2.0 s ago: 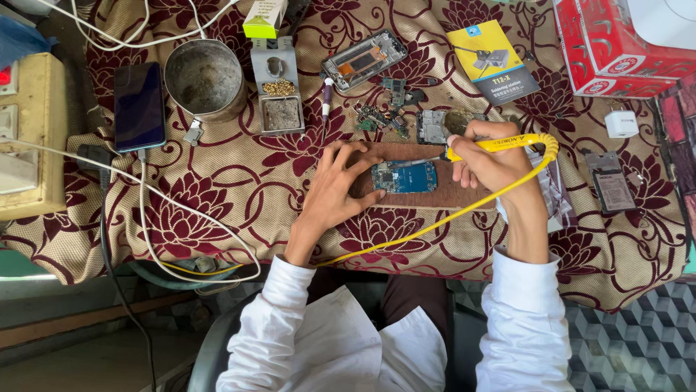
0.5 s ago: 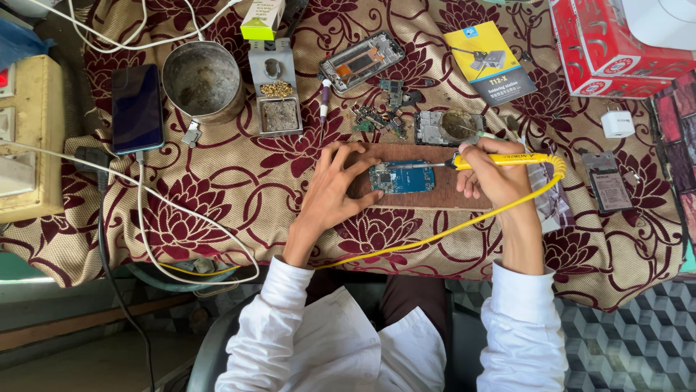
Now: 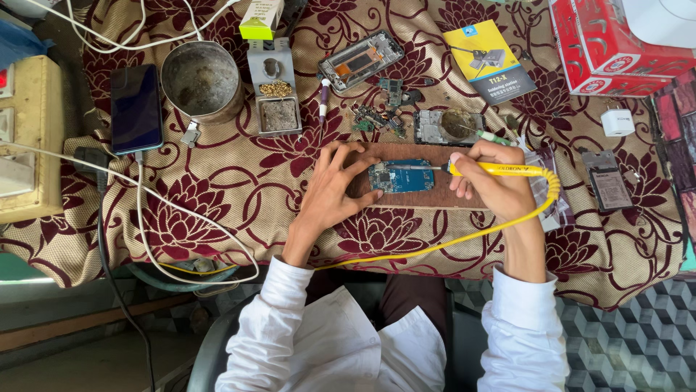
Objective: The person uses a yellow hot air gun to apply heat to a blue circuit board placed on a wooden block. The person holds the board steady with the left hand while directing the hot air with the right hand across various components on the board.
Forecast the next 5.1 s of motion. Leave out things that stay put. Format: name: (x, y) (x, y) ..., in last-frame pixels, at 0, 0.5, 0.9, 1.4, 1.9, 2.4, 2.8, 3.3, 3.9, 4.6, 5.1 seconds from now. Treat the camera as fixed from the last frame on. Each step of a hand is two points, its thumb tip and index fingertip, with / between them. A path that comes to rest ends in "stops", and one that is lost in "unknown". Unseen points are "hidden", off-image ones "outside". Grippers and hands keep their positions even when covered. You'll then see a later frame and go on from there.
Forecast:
yellow soldering iron: (485, 169) (485, 171) (487, 169) (483, 174) (477, 195) (461, 183) (447, 200) (453, 215) (462, 207) (460, 207) (461, 202)
right hand: (455, 159)/(457, 172) (456, 162)/(459, 176) (461, 154)/(461, 173) (456, 163)/(456, 176) (450, 181)/(453, 195) (432, 166)/(443, 184) (422, 179)/(439, 194) (430, 192)/(442, 204) (438, 186)/(448, 201) stops

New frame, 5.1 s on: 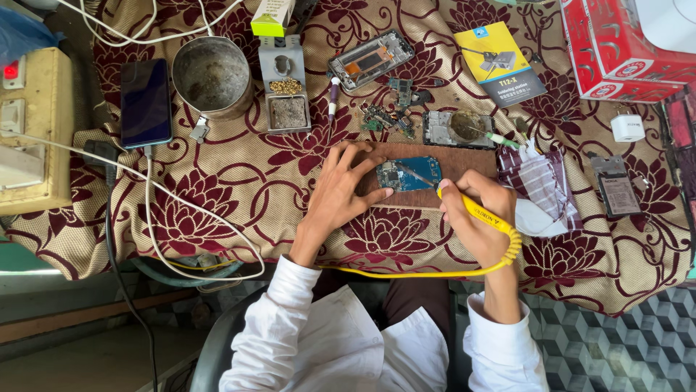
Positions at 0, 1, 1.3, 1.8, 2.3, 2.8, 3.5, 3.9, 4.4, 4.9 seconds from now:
yellow soldering iron: (470, 206) (484, 178) (488, 163) (474, 189) (476, 189) (466, 201) (470, 214) (471, 213) (463, 218) (459, 230)
right hand: (445, 186)/(453, 205) (456, 165)/(463, 185) (460, 154)/(461, 169) (446, 176)/(454, 192) (445, 171)/(455, 189) (438, 183)/(449, 198) (449, 191)/(452, 204) (447, 189)/(451, 205) (440, 195)/(447, 212) (437, 206)/(447, 222)

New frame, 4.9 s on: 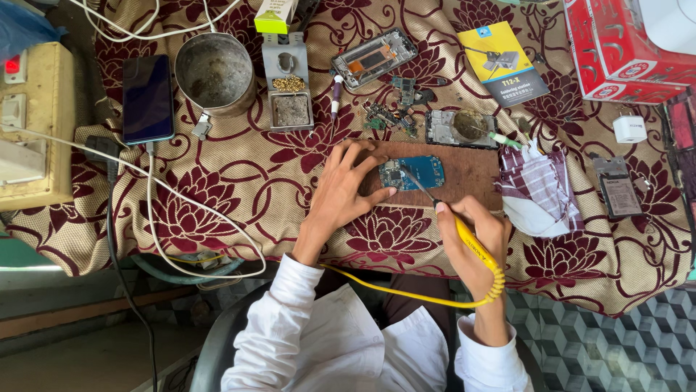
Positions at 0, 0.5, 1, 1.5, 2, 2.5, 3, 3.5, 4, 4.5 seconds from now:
yellow soldering iron: (462, 230) (465, 235) (463, 243) (472, 236) (472, 235) (470, 242) (474, 240) (470, 241) (468, 230) (472, 232)
right hand: (440, 206)/(450, 222) (444, 211)/(451, 226) (442, 217)/(447, 232) (452, 214)/(453, 232) (448, 214)/(451, 230) (448, 220)/(450, 234) (453, 217)/(452, 232) (446, 220)/(450, 230) (443, 218)/(450, 220) (448, 214)/(454, 229)

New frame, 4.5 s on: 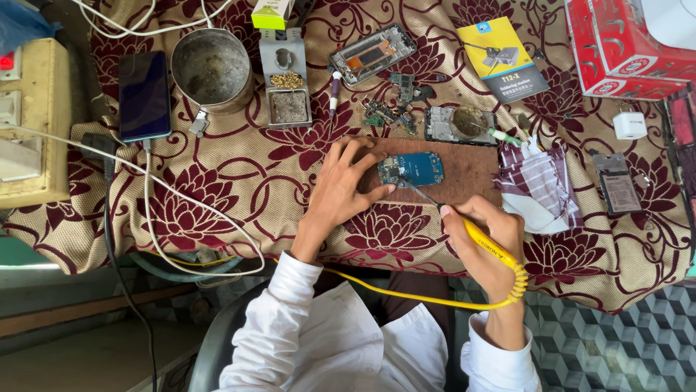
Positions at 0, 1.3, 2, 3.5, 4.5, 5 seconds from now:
yellow soldering iron: (471, 229) (476, 201) (474, 203) (483, 203) (485, 204) (470, 214)
right hand: (447, 211)/(453, 226) (446, 189)/(457, 204) (444, 194)/(456, 203) (453, 184)/(462, 205) (458, 185)/(462, 206) (441, 200)/(451, 208)

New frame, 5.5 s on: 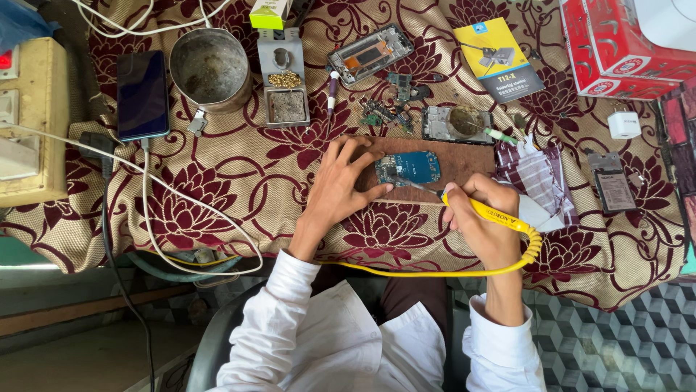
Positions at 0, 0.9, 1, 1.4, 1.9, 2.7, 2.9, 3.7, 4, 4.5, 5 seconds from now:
yellow soldering iron: (476, 208) (472, 217) (468, 218) (468, 225) (471, 222) (462, 227) (465, 226) (470, 220) (477, 216) (471, 221) (469, 212)
left hand: (389, 192)/(379, 157) (390, 190)/(378, 158) (390, 192)/(377, 159) (390, 191)/(378, 158) (372, 196)/(379, 155) (388, 192)/(382, 156) stops
right hand: (449, 188)/(455, 208) (445, 198)/(451, 214) (444, 202)/(449, 217) (443, 205)/(448, 220) (447, 202)/(450, 219) (438, 209)/(448, 222) (440, 207)/(449, 222) (445, 202)/(453, 218) (451, 197)/(455, 212) (445, 202)/(452, 218) (442, 194)/(452, 214)

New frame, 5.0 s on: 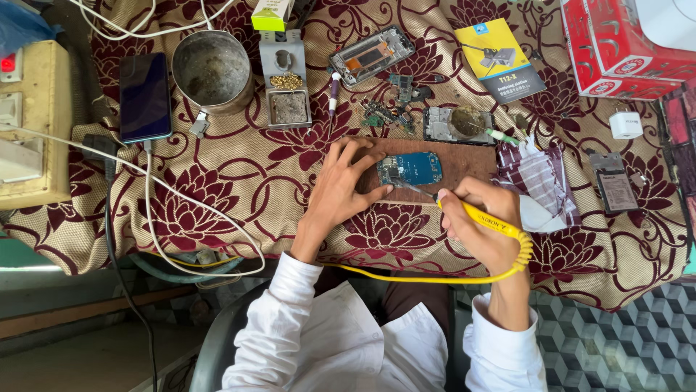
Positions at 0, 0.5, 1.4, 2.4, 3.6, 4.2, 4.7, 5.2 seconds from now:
yellow soldering iron: (470, 212) (467, 190) (470, 185) (528, 148) (485, 238) (472, 246) (463, 250) (459, 254)
right hand: (443, 195)/(453, 214) (439, 178)/(448, 198) (440, 177)/(449, 191) (509, 127)/(510, 139) (461, 218)/(462, 225) (453, 224)/(451, 232) (446, 226)/(443, 238) (440, 230)/(439, 238)

